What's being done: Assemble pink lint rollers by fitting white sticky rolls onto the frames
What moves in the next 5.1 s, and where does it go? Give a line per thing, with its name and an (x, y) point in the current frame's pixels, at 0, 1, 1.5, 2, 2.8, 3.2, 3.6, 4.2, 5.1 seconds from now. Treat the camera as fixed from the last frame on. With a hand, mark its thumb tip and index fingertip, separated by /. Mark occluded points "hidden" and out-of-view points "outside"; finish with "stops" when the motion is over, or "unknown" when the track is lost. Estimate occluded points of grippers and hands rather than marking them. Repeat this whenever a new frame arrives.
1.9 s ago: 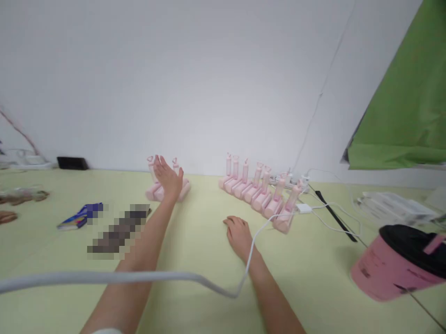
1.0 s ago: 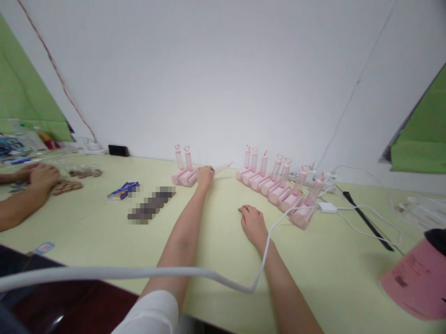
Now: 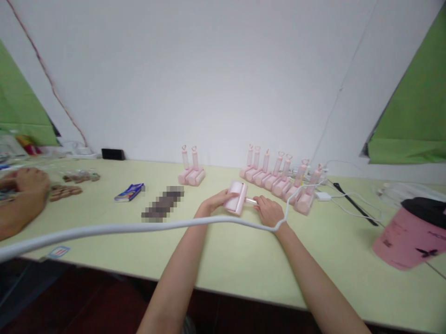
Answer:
pink lint roller frame: (241, 199) (249, 196) (243, 199) (248, 199) (259, 196) (259, 203) (256, 205) (256, 210) (258, 211)
white sticky roll: (234, 196) (242, 193) (236, 195) (243, 190) (250, 196) (252, 199) (249, 199) (253, 204) (254, 206)
translucent pink roller cover: (234, 192) (203, 188) (197, 194) stops
pink roller handle: (252, 201) (259, 201) (254, 201) (258, 204) (295, 209) stops
left hand: (240, 194)/(240, 194) (206, 193)/(196, 184) (247, 198)/(246, 197) (253, 198)/(246, 196) (259, 203)/(250, 195) (257, 206)/(250, 196) (252, 205)/(244, 197) (257, 212)/(257, 199) (260, 213)/(255, 199)
right hand: (255, 206)/(254, 201) (263, 205)/(262, 199) (257, 205)/(254, 192) (254, 207)/(261, 204) (267, 190)/(262, 184) (259, 193)/(255, 192) (256, 197)/(251, 198) (258, 208)/(254, 207) (258, 209)/(258, 204)

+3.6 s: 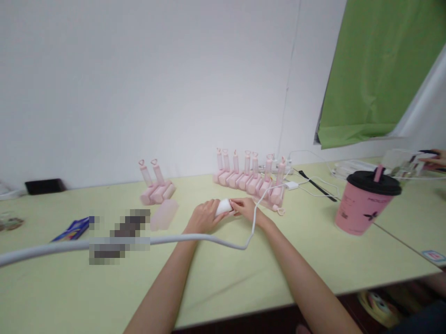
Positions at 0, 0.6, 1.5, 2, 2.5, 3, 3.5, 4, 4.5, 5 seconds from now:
pink lint roller frame: (231, 212) (232, 216) (234, 218) (219, 226) (239, 199) stops
white sticky roll: (223, 207) (228, 211) (230, 213) (209, 194) (219, 199) (221, 214) stops
left hand: (227, 213)/(219, 206) (234, 219)/(232, 205) (237, 219)/(231, 205) (214, 194)/(206, 186) (225, 204)/(221, 191) (223, 224)/(222, 204) (222, 224)/(221, 210) stops
right hand: (230, 204)/(225, 205) (234, 214)/(231, 214) (234, 215)/(234, 210) (224, 226)/(225, 220) (251, 201)/(252, 198) (230, 214)/(229, 206) (232, 218)/(228, 207) stops

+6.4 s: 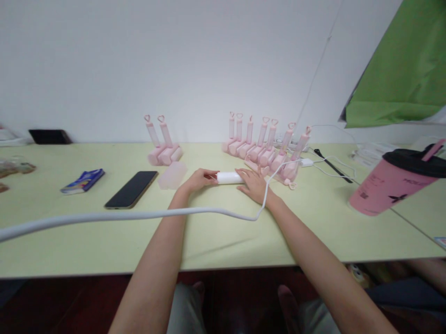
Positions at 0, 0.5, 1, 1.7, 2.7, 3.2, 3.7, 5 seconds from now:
pink lint roller frame: (253, 166) (253, 166) (253, 166) (253, 166) (253, 166) (253, 166) (253, 163) (236, 164)
white sticky roll: (229, 177) (231, 178) (232, 177) (232, 176) (226, 172) (210, 167) stops
pink roller handle: (281, 179) (281, 179) (281, 179) (281, 179) (281, 179) (281, 179) (281, 179) (268, 175)
round pink roll end cap: (215, 177) (217, 177) (217, 177) (208, 170) hidden hidden hidden (189, 171)
left hand: (219, 183)/(220, 173) (220, 180)/(220, 174) (221, 178)/(220, 174) (210, 172)/(209, 168) (220, 177)/(226, 165) (206, 173)/(207, 160) (209, 173)/(204, 154) (216, 175)/(221, 164)
right hand: (240, 184)/(237, 169) (243, 182)/(238, 171) (242, 182)/(237, 170) (241, 182)/(238, 170) (258, 170)/(256, 171) (229, 182)/(229, 171) (261, 167)/(257, 159) (266, 171)/(266, 171)

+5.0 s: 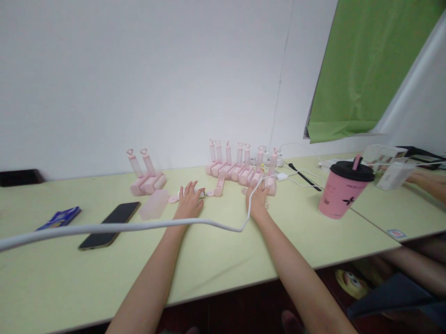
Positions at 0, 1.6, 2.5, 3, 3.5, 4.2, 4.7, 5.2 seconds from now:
pink roller handle: (249, 194) (219, 205) (212, 204) (207, 207) (213, 208) (221, 205) (226, 207) (228, 209)
pink heart-shaped handle cap: (266, 204) hidden (231, 200) (234, 200) (230, 202) (229, 203) (231, 205) (233, 203)
left hand: (201, 200)/(204, 189) (216, 205)/(213, 209) (216, 207)/(212, 202) (173, 188)/(177, 195) (217, 212)/(213, 205) (223, 208)/(220, 204) (231, 211)/(223, 209) (233, 211)/(226, 210)
right hand: (247, 191)/(248, 191) (228, 202)/(229, 203) (233, 200)/(231, 199) (249, 192)/(243, 189) (231, 202)/(230, 200) (228, 205)/(230, 203) (229, 207)/(234, 205) (232, 208)/(234, 206)

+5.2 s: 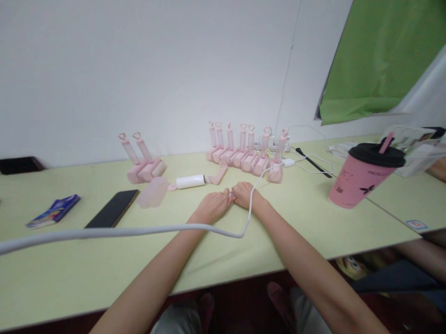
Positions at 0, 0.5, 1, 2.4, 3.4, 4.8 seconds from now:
white sticky roll: (190, 182) (190, 182) (190, 182) (195, 181) (195, 182) (201, 168)
pink roller handle: (229, 197) (229, 190) (231, 190) (233, 176) (246, 178) (246, 178)
pink heart-shaped handle cap: (234, 191) (236, 189) hidden (245, 177) (259, 181) (259, 181)
left hand: (234, 199)/(226, 197) (233, 190)/(230, 187) (234, 194)/(226, 194) (196, 175)/(188, 166) (194, 178)/(186, 167) (209, 173)/(195, 157)
right hand: (234, 195)/(235, 193) (237, 188)/(239, 190) (238, 189)/(239, 189) (243, 179)/(243, 175) (213, 190)/(211, 175) (215, 185)/(214, 177)

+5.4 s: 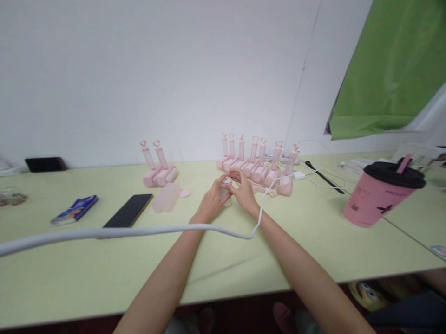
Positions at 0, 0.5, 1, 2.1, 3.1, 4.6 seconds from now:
round pink roll end cap: (185, 193) (185, 193) (185, 193) hidden (223, 176) (226, 176)
right hand: (226, 183)/(230, 170) (234, 180)/(228, 175) (224, 195)/(221, 177) (222, 194)/(222, 188) (221, 194)/(222, 187) (221, 194)/(218, 191)

